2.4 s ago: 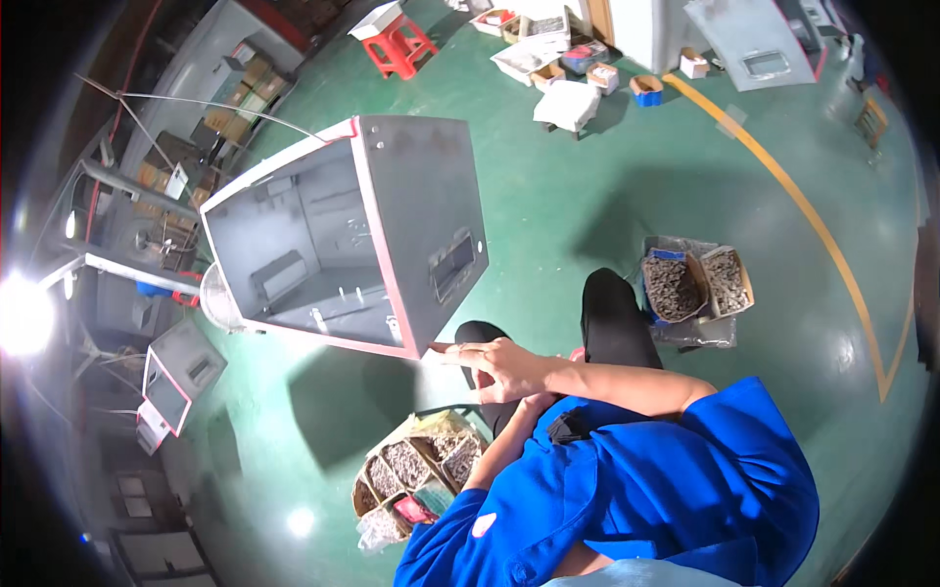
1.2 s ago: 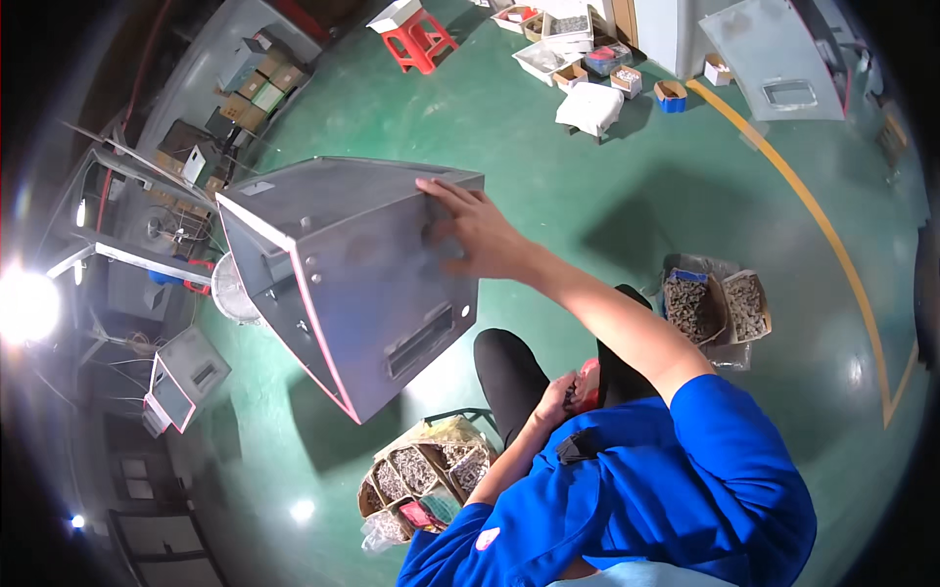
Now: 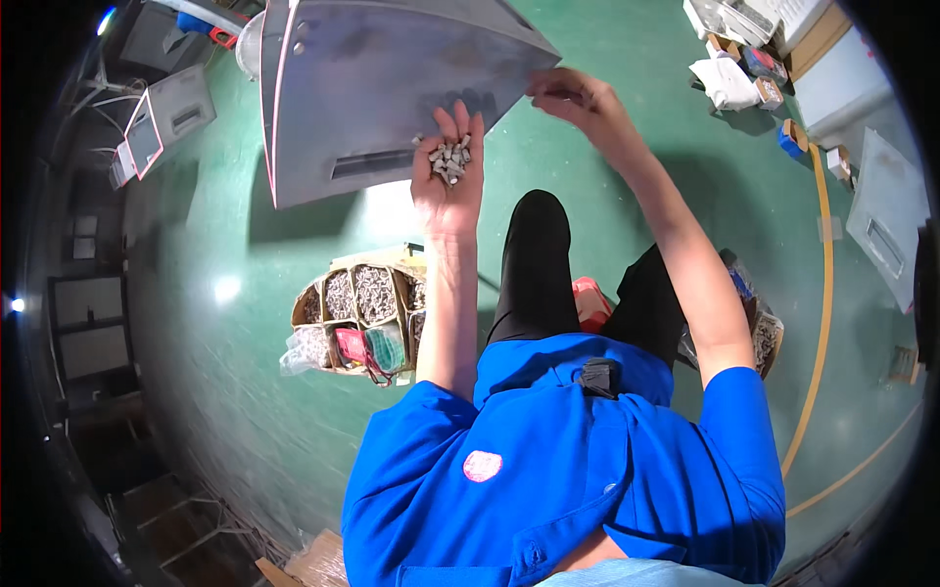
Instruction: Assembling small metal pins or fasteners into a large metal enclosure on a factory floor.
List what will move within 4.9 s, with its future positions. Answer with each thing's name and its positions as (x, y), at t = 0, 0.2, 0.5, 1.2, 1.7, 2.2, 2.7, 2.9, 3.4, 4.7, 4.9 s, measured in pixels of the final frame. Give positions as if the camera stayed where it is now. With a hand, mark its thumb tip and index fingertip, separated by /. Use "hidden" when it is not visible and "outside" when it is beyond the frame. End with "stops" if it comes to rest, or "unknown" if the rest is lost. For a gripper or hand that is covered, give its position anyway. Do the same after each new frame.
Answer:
gray metal enclosure with red-taped rim: (389, 88) (388, 81) (372, 44) (351, 48) (323, 70) (300, 74) (304, 71) (302, 60) (286, 51) outside outside
handful of small gray pins: (449, 158) (433, 161) (360, 146) (316, 153) (294, 195) (264, 209) (267, 198) (270, 191) (294, 206) (563, 300) (565, 301)
left hand: (422, 137)/(423, 143) (407, 136)/(408, 138) (349, 140)/(351, 130) (306, 139)/(303, 138) (279, 180)/(275, 177) (254, 197)/(249, 193) (258, 187)/(254, 185) (263, 180)/(259, 176) (291, 191)/(287, 191) (567, 271)/(574, 286) (566, 280)/(569, 297)
right hand: (538, 103)/(527, 87) (462, 155)/(456, 142) (492, 166)/(491, 144) (765, 320)/(769, 316) (780, 337)/(780, 333) (787, 293)/(790, 291) (437, 30)/(437, 32) (412, 36)/(415, 37) (364, 60)/(383, 48) (580, 285)/(586, 285) (572, 296)/(579, 293)

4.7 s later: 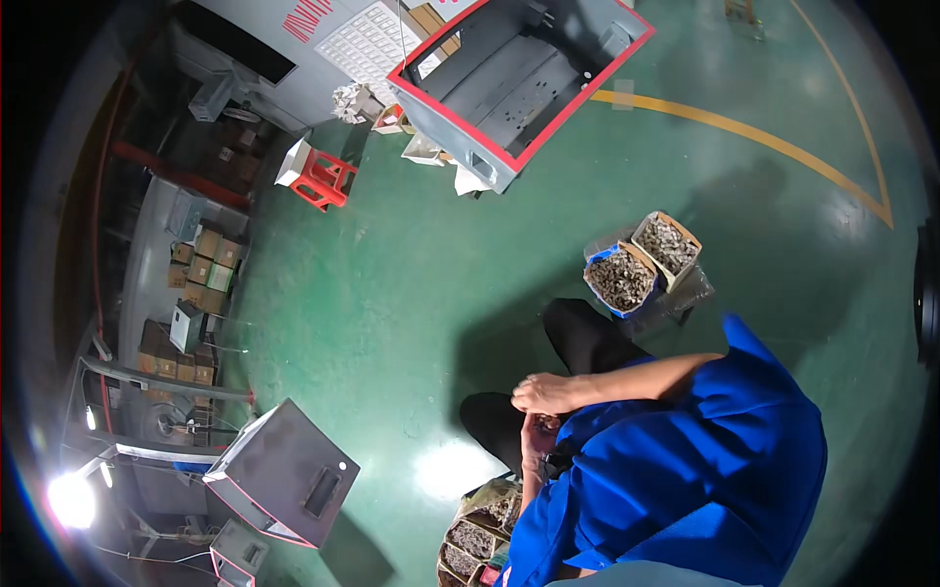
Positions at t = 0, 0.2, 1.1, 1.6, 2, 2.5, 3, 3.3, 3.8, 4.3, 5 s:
gray metal enclosure with red-taped rim: (517, 81) (517, 81) (517, 81) (517, 81) (517, 81) (517, 81) (517, 81) (517, 81) (517, 81) (436, 196) (471, 201)
handful of small gray pins: (546, 423) (550, 421) (563, 414) stops
left hand: (527, 409)/(540, 410) (541, 410)/(555, 414) (552, 396)/(559, 408) (548, 397)/(559, 408) (548, 397)/(558, 407) (550, 398)/(559, 405) (549, 397)/(560, 408) (550, 399)/(560, 406) (550, 398)/(557, 399) stops
right hand: (524, 412)/(527, 407) (545, 415)/(546, 409) (549, 400)/(560, 399) (547, 401)/(561, 397) (547, 400)/(560, 403) (549, 398)/(559, 401) (557, 402)/(560, 398) (559, 401)/(560, 397) (555, 405)/(551, 396) (459, 336)/(435, 295) (507, 299)/(484, 265)

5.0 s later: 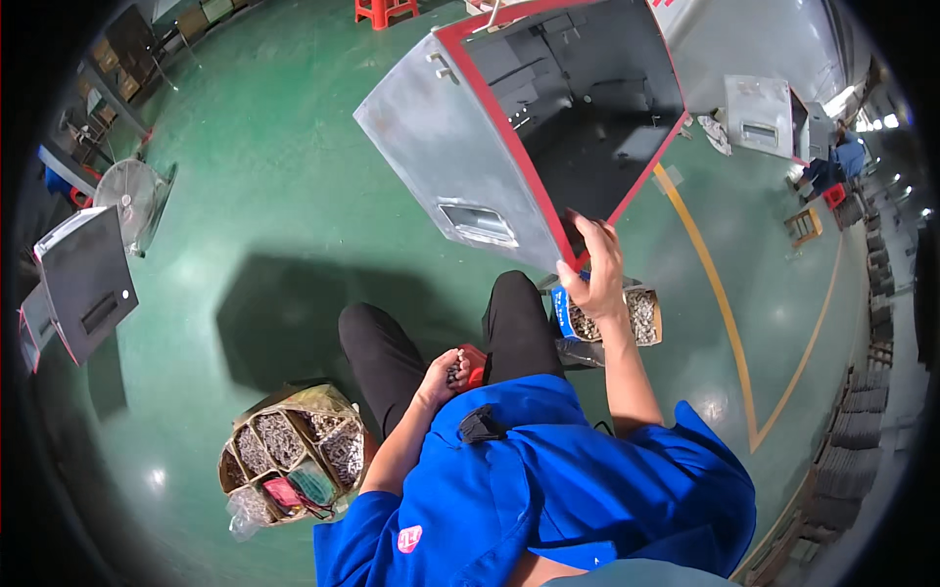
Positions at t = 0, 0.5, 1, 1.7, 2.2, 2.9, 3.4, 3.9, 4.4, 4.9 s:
gray metal enclosure with red-taped rim: (529, 132) (509, 146) (468, 151) (415, 158) (364, 143) (375, 139) (359, 139) (326, 153) (298, 174) (268, 160)
right hand: (561, 260)/(574, 214) (650, 213)/(636, 210) (640, 198)/(619, 198) (573, 202)/(563, 197) (459, 313)/(466, 230) (471, 269)/(496, 191) (522, 251)/(560, 185) (476, 139)/(517, 62) (456, 97)/(498, 24) (450, 323)/(446, 266)

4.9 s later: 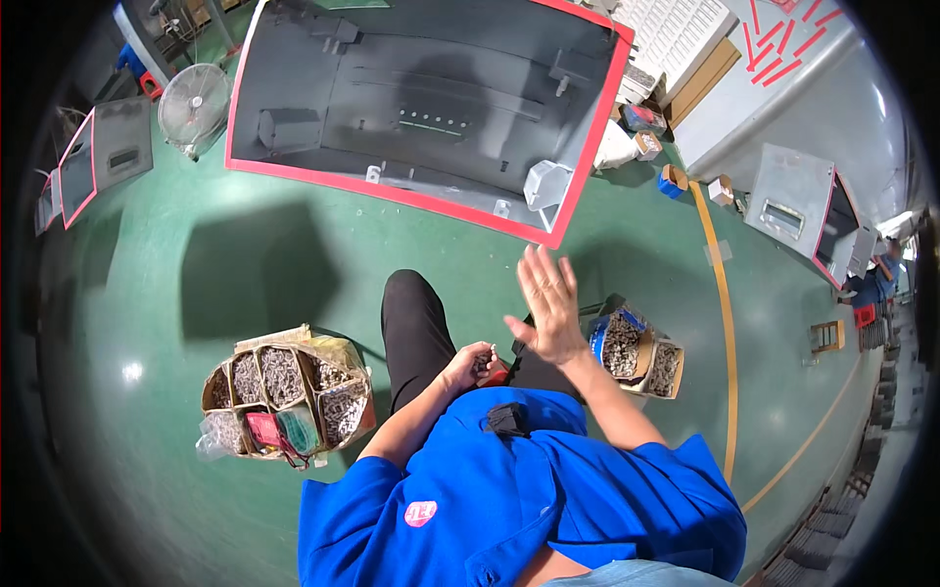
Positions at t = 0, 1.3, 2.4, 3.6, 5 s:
right hand: (509, 316)/(525, 263) (476, 364)/(481, 361) (485, 364)/(491, 359) (482, 368)/(484, 363) (476, 376)/(480, 370)

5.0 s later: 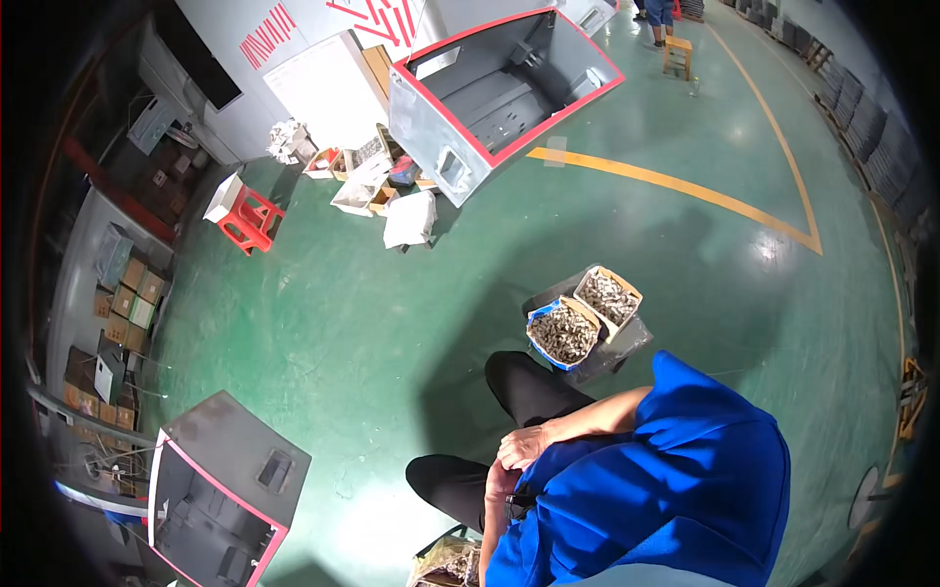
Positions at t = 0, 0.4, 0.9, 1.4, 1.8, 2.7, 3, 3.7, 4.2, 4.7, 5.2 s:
handful of small gray pins: hidden hidden (478, 471) (484, 470) (484, 465) (459, 458) (457, 464) (461, 467) stops
left hand: (513, 448)/(523, 445) (503, 452)/(513, 452) (462, 468)/(468, 462) (469, 463)/(476, 456) (468, 461)/(476, 446) (431, 458)/(432, 425) stops
right hand: (515, 473)/(513, 466) (507, 455)/(507, 449) (535, 453)/(532, 446) (532, 456)/(532, 454) (506, 448)/(508, 444) (472, 472)/(459, 469) (456, 449)/(447, 445) (453, 433)/(445, 430) (462, 439)/(449, 436) (476, 455)/(464, 448) (477, 456)/(469, 449)

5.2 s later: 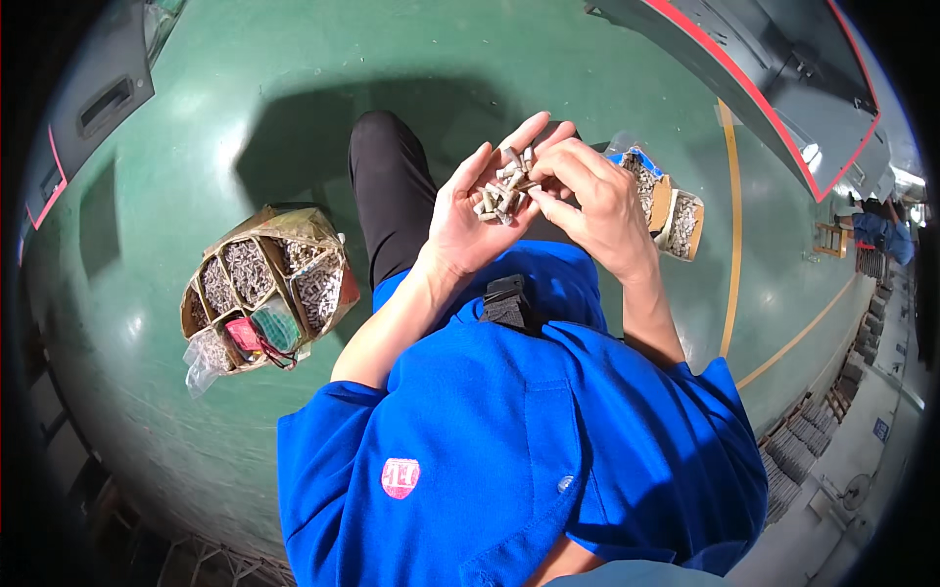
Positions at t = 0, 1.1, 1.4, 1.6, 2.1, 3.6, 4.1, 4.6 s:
handful of small gray pins: (505, 186) (505, 193) (505, 194) (507, 193) (499, 206) (492, 186) (483, 205) hidden
left hand: (487, 139)/(541, 116) (479, 141)/(543, 119) (484, 143)/(542, 123) (481, 144)/(542, 121) (489, 145)/(547, 127) (480, 154)/(502, 144) (479, 155)/(510, 138) (462, 144)/(497, 125)
right hand: (538, 193)/(544, 177) (543, 180)/(544, 165) (543, 195)/(540, 177) (551, 186)/(553, 173) (523, 195)/(518, 177) (538, 181)/(537, 154) (495, 207)/(494, 195) (470, 193)/(469, 183)

